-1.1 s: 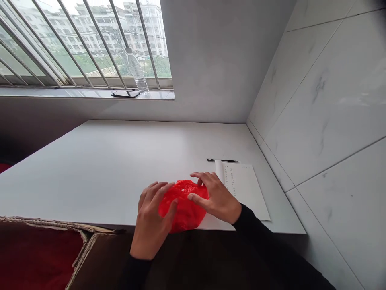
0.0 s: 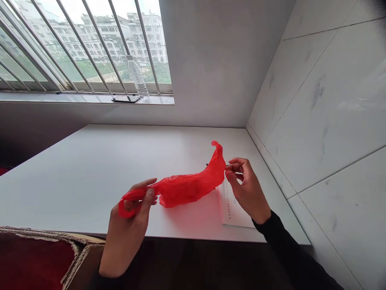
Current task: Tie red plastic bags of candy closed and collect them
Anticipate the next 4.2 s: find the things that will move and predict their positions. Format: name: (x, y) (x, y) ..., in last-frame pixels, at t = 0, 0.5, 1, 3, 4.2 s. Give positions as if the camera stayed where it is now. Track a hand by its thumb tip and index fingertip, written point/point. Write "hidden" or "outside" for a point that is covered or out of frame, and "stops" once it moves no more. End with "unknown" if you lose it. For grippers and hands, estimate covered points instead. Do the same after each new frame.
red plastic bag of candy: (186, 187) (183, 191) (184, 194) (182, 205) (188, 213)
left hand: (157, 187)/(156, 183) (163, 197)/(159, 203) (164, 199)/(156, 184) (160, 190)/(163, 189) (170, 204)/(166, 190)
right hand: (228, 172)/(228, 168) (198, 186)/(188, 176) (199, 201)/(191, 196) (193, 197)/(193, 201) (203, 202)/(203, 197)

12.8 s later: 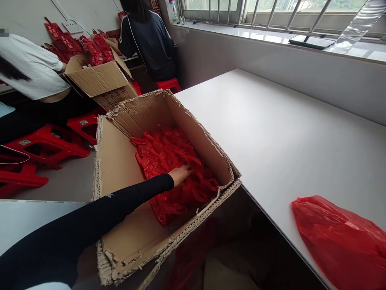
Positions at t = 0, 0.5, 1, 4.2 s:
large open cardboard box: (162, 181) (162, 181) (162, 181) (288, 79)

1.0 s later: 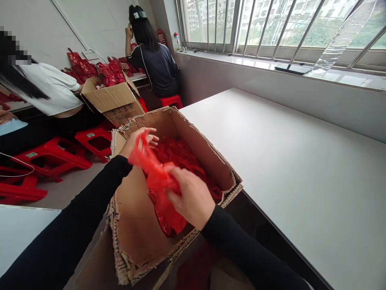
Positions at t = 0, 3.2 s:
large open cardboard box: (172, 189) (276, 100)
right hand: (169, 194)/(165, 180) outside

